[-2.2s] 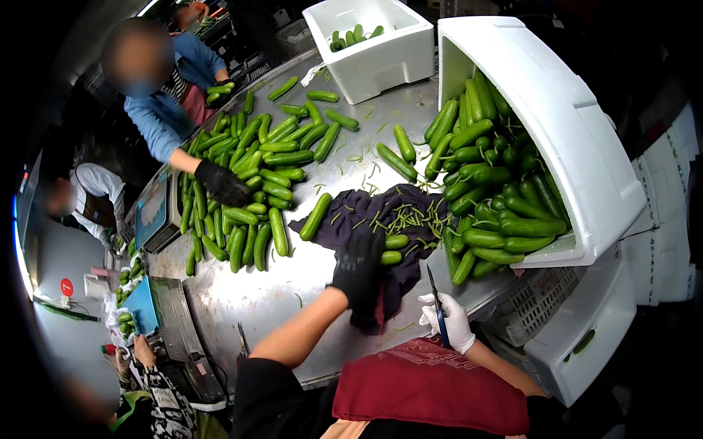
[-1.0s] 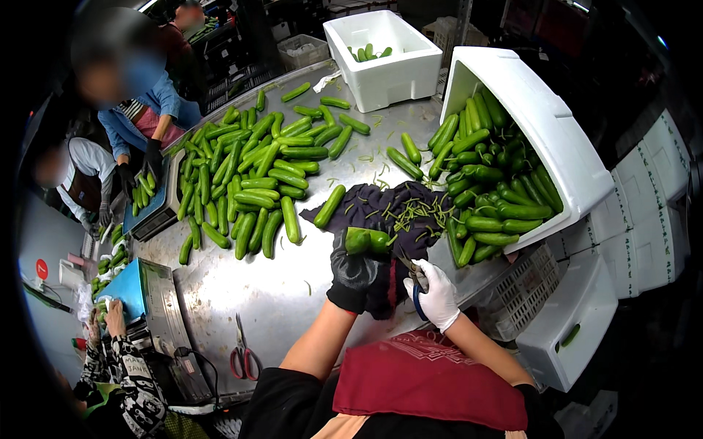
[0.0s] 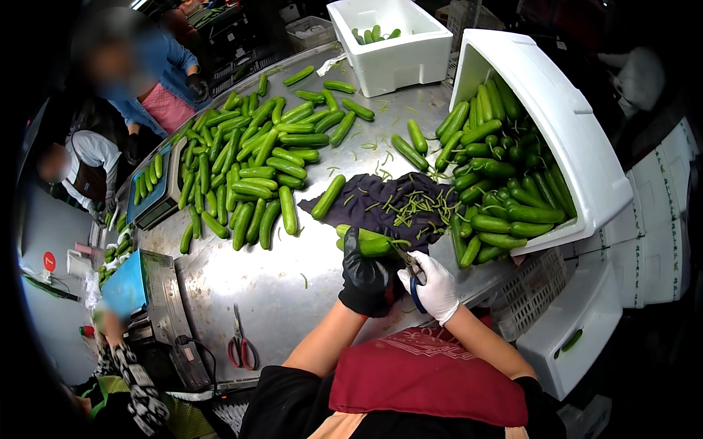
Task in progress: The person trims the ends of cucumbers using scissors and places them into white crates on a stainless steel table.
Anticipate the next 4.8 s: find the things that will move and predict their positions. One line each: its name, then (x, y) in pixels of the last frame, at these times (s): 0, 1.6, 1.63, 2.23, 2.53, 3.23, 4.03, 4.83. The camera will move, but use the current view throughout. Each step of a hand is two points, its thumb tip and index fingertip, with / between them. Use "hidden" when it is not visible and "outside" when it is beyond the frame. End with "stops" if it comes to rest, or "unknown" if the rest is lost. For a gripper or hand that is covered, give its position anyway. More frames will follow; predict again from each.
blue-handled scissors: (414, 270) (443, 264) (444, 262) (439, 269) (438, 271) (432, 278) (453, 280) (445, 286)
pair of green cucumbers: (414, 145) (404, 160) (408, 172) (398, 231) (410, 245) (315, 147) hidden hidden
pair of green cucumbers: hidden hidden hidden hidden hidden hidden (486, 166) (406, 203)
left hand: (371, 238)/(380, 232) (401, 184)/(406, 143) (401, 191)/(406, 147) (396, 254)/(390, 207) (405, 269)/(399, 220) (329, 152)/(320, 122) (476, 187)/(483, 160) (387, 227)/(388, 199)
right hand: (405, 270)/(413, 255) (430, 262)/(434, 248) (431, 259)/(436, 245) (424, 273)/(423, 268) (422, 269)/(419, 266) (419, 281)/(415, 275) (437, 283)/(435, 271) (431, 286)/(430, 277)

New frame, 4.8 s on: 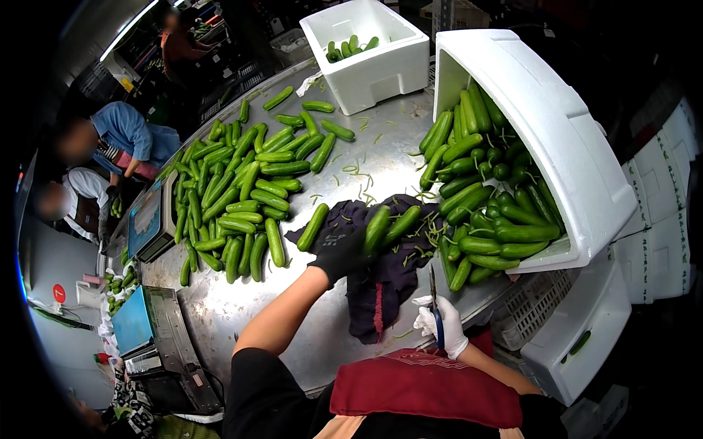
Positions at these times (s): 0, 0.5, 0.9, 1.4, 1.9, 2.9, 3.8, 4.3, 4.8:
blue-handled scissors: (435, 309) (443, 313) (438, 303) (419, 287) (417, 272) (422, 293) (415, 299) (418, 313) (472, 319)
pair of green cucumbers: (389, 227) (421, 228) (420, 223) (346, 229) (366, 251) (344, 235) (271, 184) hidden hidden
left hand: (371, 254)/(370, 225) (412, 250)/(406, 216) (421, 247)/(410, 206) (317, 218)/(344, 206) (338, 244)/(369, 236) (364, 254)/(328, 208) (250, 179)/(278, 169) (396, 219)/(399, 189) (511, 265)/(536, 227)
right hand: (421, 311)/(419, 302) (430, 302)/(425, 298) (425, 301)/(422, 297) (414, 288)/(417, 269) (411, 271)/(414, 257) (408, 299)/(405, 292) (403, 304)/(398, 298) (403, 320)/(401, 302) (454, 314)/(461, 299)

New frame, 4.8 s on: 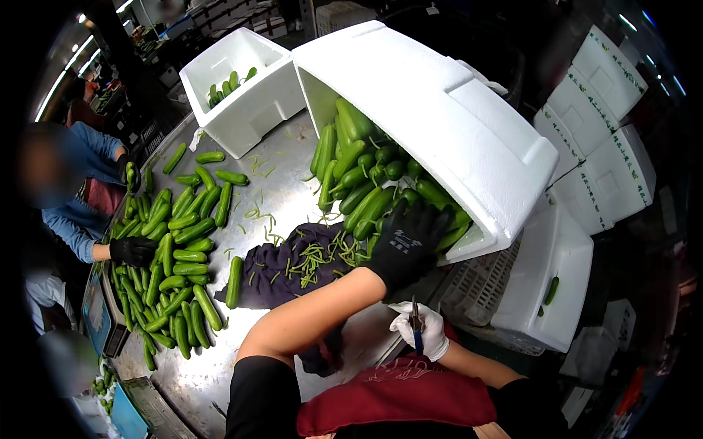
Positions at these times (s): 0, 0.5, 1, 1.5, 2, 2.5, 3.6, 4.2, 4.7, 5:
blue-handled scissors: (416, 323) (412, 301) (345, 301) (333, 296) (330, 296) (355, 309) (377, 319) (356, 266) (313, 273) (315, 289)
pair of green cucumbers: (439, 205) (346, 215) (261, 277) (277, 284) (288, 280) (241, 274) hidden hidden hidden hidden
pair of green cucumbers: hidden hidden hidden hidden hidden hidden (340, 158) (291, 261) (263, 290) (227, 295)
left hand: (437, 259)/(450, 214) (360, 256)/(337, 198) (234, 289)/(257, 257) (252, 287)/(278, 261) (266, 287)/(294, 259) (271, 285)/(239, 262) (373, 182)/(348, 137) (308, 282)/(294, 251) (284, 299)/(284, 278) (203, 304)/(225, 268)
right hand: (397, 324)/(397, 308) (393, 300)/(395, 285) (346, 300)/(334, 283) (343, 296)/(326, 283) (345, 298)/(326, 281) (341, 319)/(338, 306) (361, 326)/(355, 309) (341, 270)/(335, 260) (294, 285)/(287, 262) (310, 295)/(302, 276)

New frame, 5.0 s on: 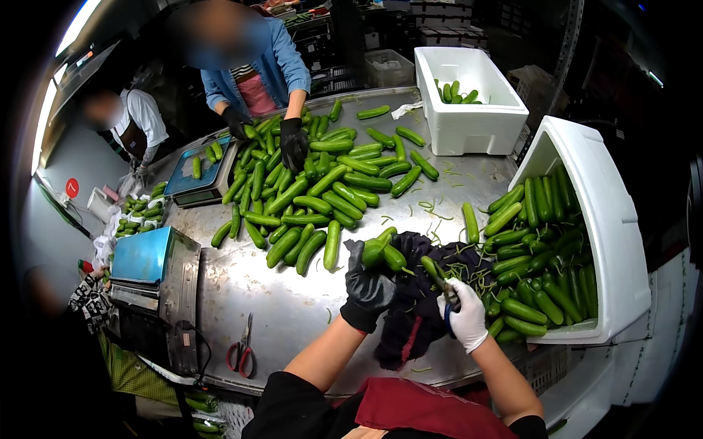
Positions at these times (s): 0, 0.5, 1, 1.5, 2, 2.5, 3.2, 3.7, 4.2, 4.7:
blue-handled scissors: (449, 296) (444, 299) (445, 311) (445, 313) (439, 320) (436, 334) (433, 348) (439, 355) (439, 360) (450, 356)
pair of green cucumbers: (383, 251) (405, 266) (393, 269) (386, 264) (292, 197) hidden hidden hidden hidden hidden
left hand: (358, 242)/(396, 230) (381, 251)/(410, 240) (404, 265)/(420, 259) (398, 261)/(412, 250) (289, 187)/(305, 182) (110, 161)/(101, 168) (126, 163)/(116, 166) (301, 234)/(297, 219) (352, 309)/(346, 285) (352, 308)/(347, 285)
right hand: (440, 299)/(449, 280) (435, 304)/(441, 290) (429, 313)/(435, 302) (432, 312)/(430, 313) (429, 323)/(424, 320) (424, 335)/(418, 332) (422, 349)/(415, 348) (427, 355)/(421, 352) (430, 360)/(426, 353) (441, 356)/(440, 351)

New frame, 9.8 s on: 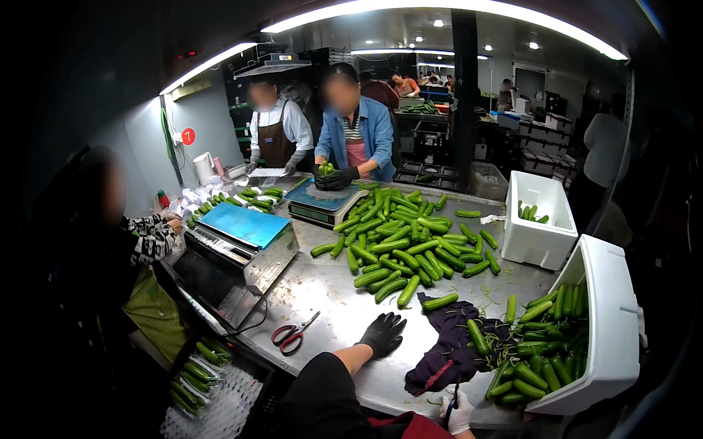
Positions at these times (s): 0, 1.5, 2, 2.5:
blue-handled scissors: (453, 403) hidden (493, 408) (471, 407)
left hand: (401, 338)/(406, 320) (394, 338)/(399, 323) (395, 337)/(402, 319) (453, 341)/(465, 322)
right hand: (446, 400)/(451, 394) (455, 256)/(451, 250) (484, 406)/(487, 397) (474, 403)/(465, 403)

